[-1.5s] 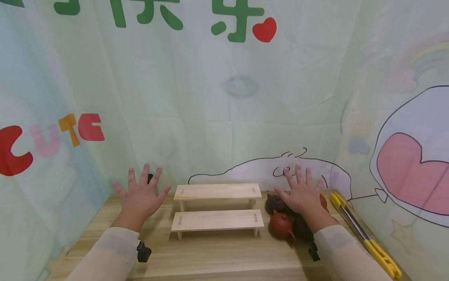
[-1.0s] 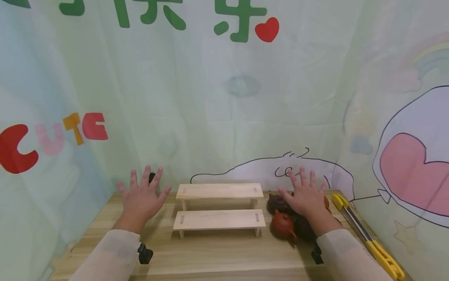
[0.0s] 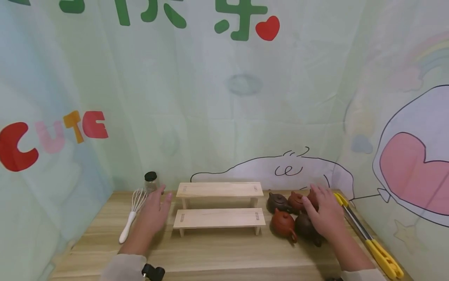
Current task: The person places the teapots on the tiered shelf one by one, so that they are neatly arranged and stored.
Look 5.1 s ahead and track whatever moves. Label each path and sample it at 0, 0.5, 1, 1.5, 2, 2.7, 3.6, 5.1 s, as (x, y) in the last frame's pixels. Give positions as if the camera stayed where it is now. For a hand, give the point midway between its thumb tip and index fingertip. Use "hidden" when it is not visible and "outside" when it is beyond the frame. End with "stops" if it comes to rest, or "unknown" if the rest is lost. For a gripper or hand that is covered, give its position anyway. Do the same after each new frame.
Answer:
round dark brown teapot: hidden (328, 225) (328, 225) (331, 224) (334, 212) (267, 199) (213, 184) (201, 183)
left hand: (161, 188) (177, 201) (179, 206) (179, 209) stops
right hand: (297, 190) (315, 200) (317, 216) (317, 220) (319, 208) (256, 195) (201, 181) (199, 181)

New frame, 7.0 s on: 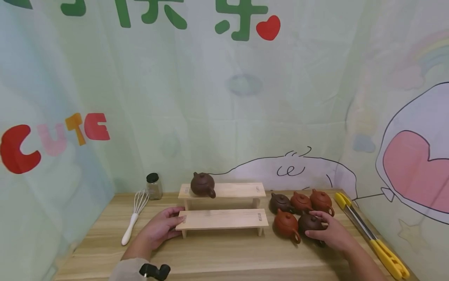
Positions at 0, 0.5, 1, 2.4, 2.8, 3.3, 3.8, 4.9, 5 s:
round dark brown teapot: (310, 226) (310, 226) (294, 210) (228, 183) stops
right hand: (297, 219) (297, 218) (282, 205) (217, 177) (216, 177) (225, 180) (247, 196) (274, 211) (274, 213)

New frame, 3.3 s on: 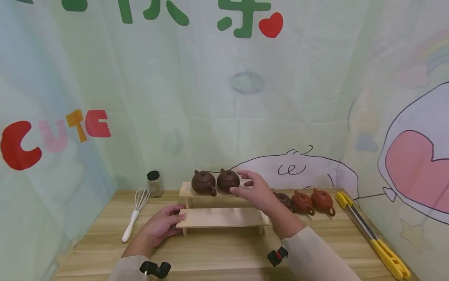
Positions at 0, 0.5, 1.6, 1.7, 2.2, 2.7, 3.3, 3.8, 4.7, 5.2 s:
round red clay teapot: (285, 224) (285, 224) (285, 224) (285, 224) (286, 222) (285, 212) (261, 186) (253, 183) stops
right hand: (226, 179) (248, 195) (275, 210) (275, 212) (274, 217) (272, 208) (250, 183) (242, 177) (282, 192) (316, 198)

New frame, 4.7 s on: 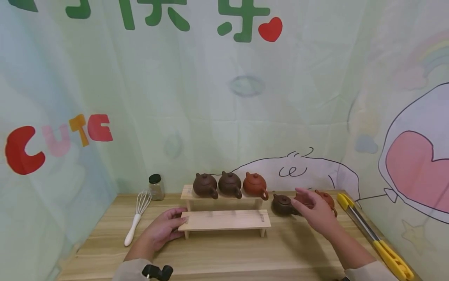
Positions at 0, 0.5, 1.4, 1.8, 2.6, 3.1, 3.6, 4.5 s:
round red clay teapot: (326, 201) (326, 201) (324, 201) (326, 199) (288, 215) (239, 225) (205, 217) (200, 216)
right hand: (284, 193) (318, 199) (314, 197) (314, 196) (277, 212) (230, 222) (195, 214) (195, 213)

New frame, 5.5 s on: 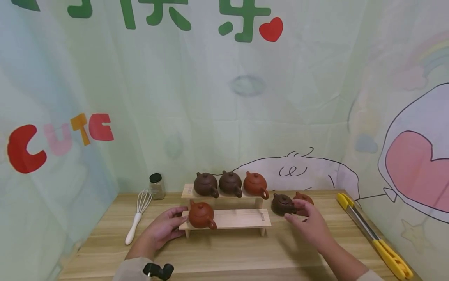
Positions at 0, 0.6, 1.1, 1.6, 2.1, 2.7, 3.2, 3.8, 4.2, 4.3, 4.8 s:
squat red clay teapot: (304, 200) (304, 200) (303, 202) (305, 202) (308, 203) (276, 222) (244, 220) (229, 214) stops
right hand: (279, 206) (298, 198) (293, 198) (294, 197) (296, 199) (265, 219) (234, 216) (218, 209) (218, 208) (218, 208) (246, 209)

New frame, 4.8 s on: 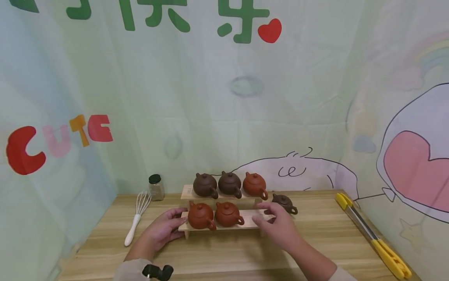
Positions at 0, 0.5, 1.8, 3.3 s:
squat dark brown teapot: (283, 203) (283, 203) (283, 203) (260, 216)
right hand: (245, 210) (277, 203) (273, 200) (251, 211)

